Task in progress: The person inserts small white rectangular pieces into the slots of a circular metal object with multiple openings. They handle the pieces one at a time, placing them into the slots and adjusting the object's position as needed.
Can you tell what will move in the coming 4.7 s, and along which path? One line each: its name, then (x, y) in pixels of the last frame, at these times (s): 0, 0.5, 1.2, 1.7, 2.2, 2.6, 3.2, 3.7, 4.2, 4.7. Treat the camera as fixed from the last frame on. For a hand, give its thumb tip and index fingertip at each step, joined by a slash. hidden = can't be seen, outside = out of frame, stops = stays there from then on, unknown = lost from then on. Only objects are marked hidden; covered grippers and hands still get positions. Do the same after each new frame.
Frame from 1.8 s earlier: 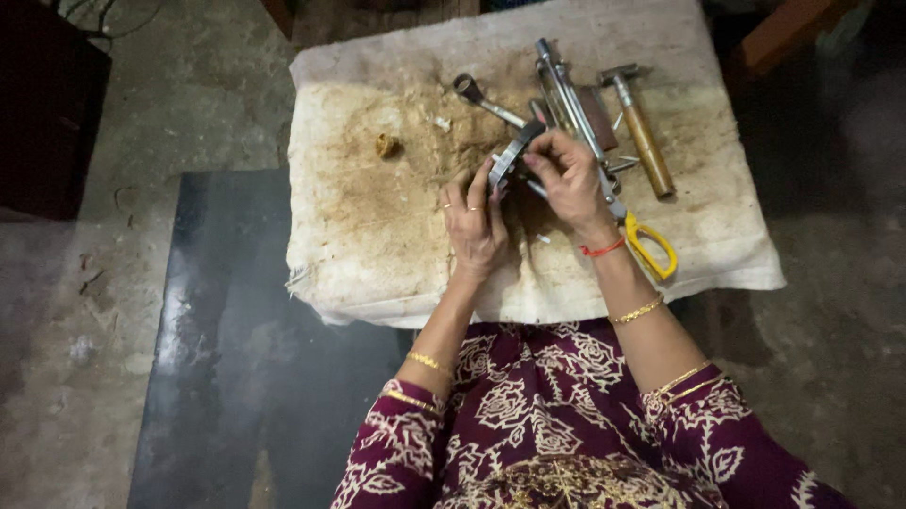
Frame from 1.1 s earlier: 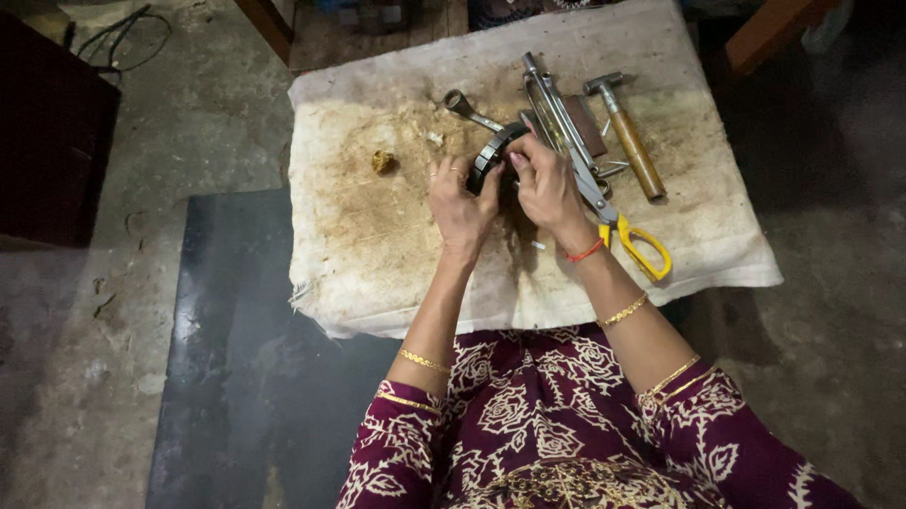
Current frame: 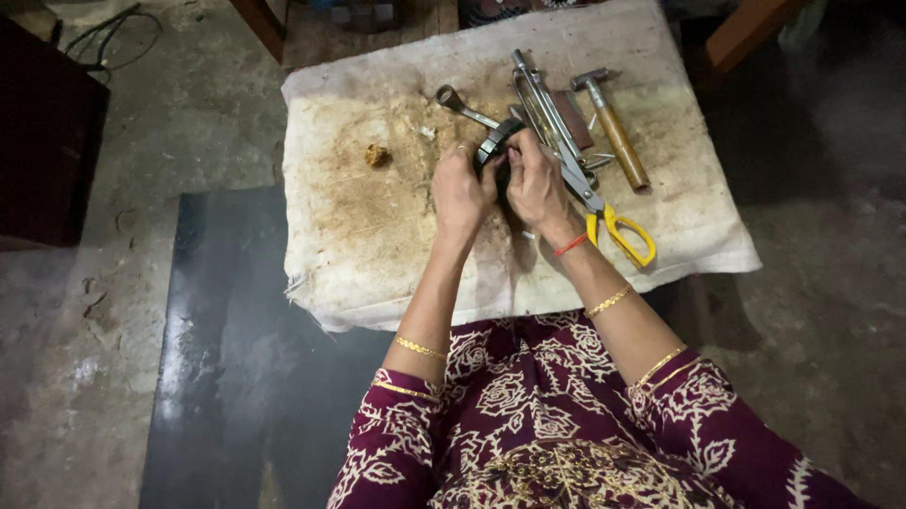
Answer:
left hand: (492, 161)/(480, 148) (494, 169)/(480, 163) (495, 168)/(474, 167) (485, 169)/(465, 156) (486, 176)/(475, 144) (482, 177)/(472, 152) (488, 174)/(482, 148) (490, 179)/(483, 155) (488, 184)/(478, 160) (488, 195)/(469, 144)
right hand: (515, 149)/(512, 143) (515, 155)/(511, 150) (514, 174)/(518, 147) (510, 169)/(511, 157) (503, 164)/(507, 155) (504, 160)/(501, 135) (511, 165)/(499, 140) (509, 170)/(499, 146) (510, 174)/(498, 145) (542, 169)/(549, 143)

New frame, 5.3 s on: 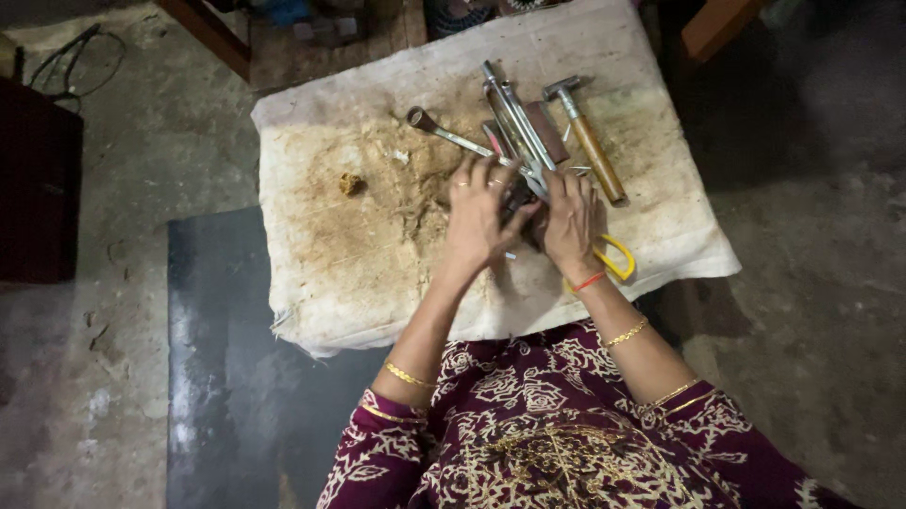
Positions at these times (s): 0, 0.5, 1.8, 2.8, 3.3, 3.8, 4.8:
round slotted metal stator with shaft: (512, 202) (474, 197) (459, 196) stops
small thin blade tool with brownish handle: hidden hidden hidden (508, 187) (496, 196) stops
yellow-handled scissors: (592, 235) (583, 232) (602, 216) stops
left hand: (531, 209)/(516, 157) (482, 181)/(475, 156) (459, 163)/(474, 153) (446, 159)/(467, 152) (446, 161)/(461, 147) (457, 162)/(472, 145) (463, 163)/(471, 145)
right hand: (547, 201)/(548, 169) (538, 153)/(541, 134) (531, 166)/(537, 143) (533, 202)/(528, 183) (511, 207)/(509, 189) (499, 201)/(495, 186) (501, 194)/(497, 204)

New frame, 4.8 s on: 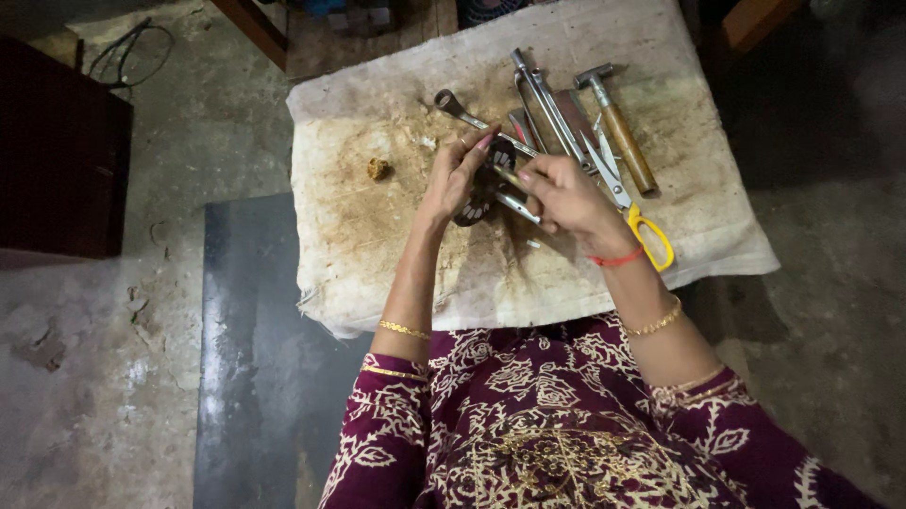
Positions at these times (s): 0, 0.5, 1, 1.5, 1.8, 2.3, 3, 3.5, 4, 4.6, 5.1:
small thin blade tool with brownish handle: (515, 181) (535, 142) (519, 127) (516, 135) (516, 133) (519, 134) (537, 159) (531, 181) (519, 175) (507, 182) (553, 163)
left hand: (486, 146)/(494, 128) (483, 143)/(492, 122) (491, 147)/(494, 128) (489, 144)/(493, 127) (489, 140)/(490, 127) (489, 142)/(491, 130) (473, 149)/(483, 132) (473, 151)/(484, 129) (480, 158)/(489, 138) (469, 160)/(479, 143) (446, 173)/(459, 149)
right hand: (522, 177)/(518, 187) (518, 166)/(526, 147) (503, 161)/(503, 153) (503, 162)/(507, 162) (503, 157)/(507, 161) (501, 156)/(503, 158) (533, 170)/(533, 156) (535, 191)/(535, 169) (513, 178)/(515, 165) (506, 190)/(506, 179) (553, 170)/(551, 163)

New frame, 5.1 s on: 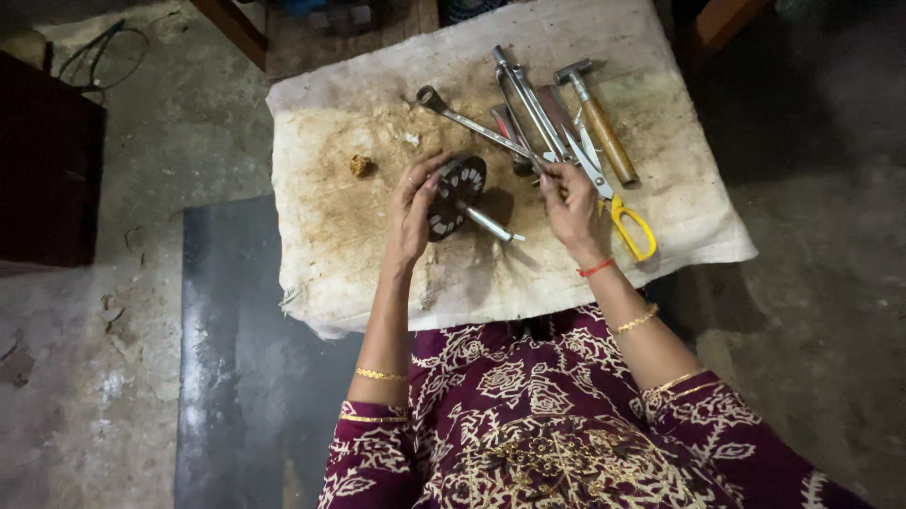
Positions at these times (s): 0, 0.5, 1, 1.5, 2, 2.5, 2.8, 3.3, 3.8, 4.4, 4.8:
round slotted metal stator with shaft: (454, 198) (455, 200) (451, 198) (463, 190) (451, 176) (459, 173) (463, 175) (463, 179) (462, 177) stops
small thin blade tool with brownish handle: (539, 167) (513, 185) (516, 182) (514, 178) (527, 179) (509, 213) stops
left hand: (433, 180)/(445, 155) (460, 176)/(445, 163) (445, 164)/(430, 167) (460, 181)/(454, 181) (410, 167)/(409, 165) (415, 164)/(412, 164) (427, 163)/(420, 161) (425, 167)/(423, 165) (429, 164)/(421, 164) (423, 164)/(422, 164) (420, 163)/(416, 161)
right hand: (539, 174)/(537, 166) (523, 195)/(522, 178) (526, 197)/(526, 178) (524, 189)/(527, 177) (530, 193)/(538, 175) (488, 148)/(477, 137) (485, 153)/(474, 138) (490, 166)/(480, 147) (490, 166)/(482, 147) (490, 166)/(481, 145) (495, 177)/(481, 136)

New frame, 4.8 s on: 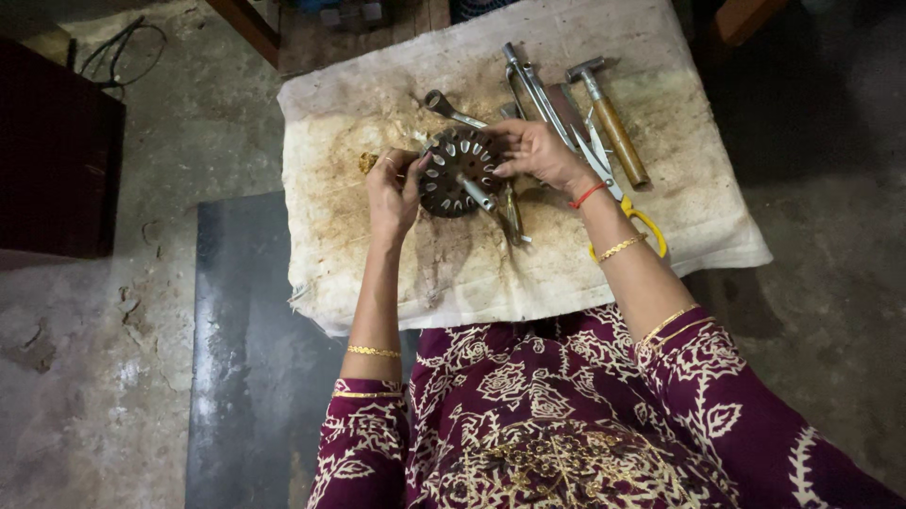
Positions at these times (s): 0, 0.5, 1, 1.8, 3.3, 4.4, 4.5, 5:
round slotted metal stator with shaft: (457, 173) (457, 168) (457, 167) (462, 169) (518, 182) (471, 165) (476, 168) (477, 172)
left hand: (421, 159)/(417, 158) (413, 151)/(415, 149) (413, 148)/(416, 144) (427, 157)/(426, 149) (428, 172)/(445, 181) (416, 170)/(433, 163) (421, 163)/(436, 175) (424, 164)/(441, 178)
right hand: (497, 175)/(484, 134) (493, 177)/(482, 134) (485, 187)/(482, 133) (473, 179)/(481, 132) (534, 199)/(543, 177) (527, 135)/(530, 128) (514, 192)/(526, 158) (514, 213)/(531, 192)

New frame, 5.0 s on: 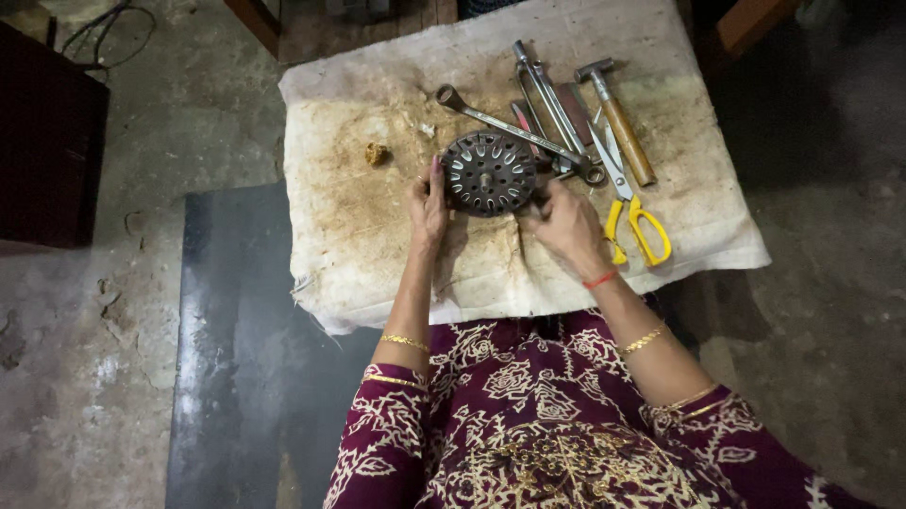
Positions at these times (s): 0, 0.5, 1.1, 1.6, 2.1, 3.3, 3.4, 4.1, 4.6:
round slotted metal stator with shaft: (488, 174) (487, 171) (496, 170) (500, 156) (495, 154) (494, 152) stops
small thin blade tool with brownish handle: (537, 211) (561, 202) (549, 169) (539, 121) (545, 143) (548, 140) (547, 140) (547, 141) (577, 138)
left hand: (437, 164)/(452, 179) (437, 166)/(449, 164) (449, 171)/(455, 158) (461, 175)/(451, 159) (456, 175)/(451, 159) (470, 159)/(466, 162) (470, 158)/(465, 165) (477, 159)/(463, 143) (469, 149)/(456, 141)
right hand: (527, 215)/(544, 195) (570, 209)/(581, 192) (529, 192)/(534, 173) (532, 152)/(533, 129) (540, 165)/(552, 149) (543, 158)/(553, 147) (542, 158)/(552, 147) (539, 158)/(549, 149) (564, 151)/(571, 147)

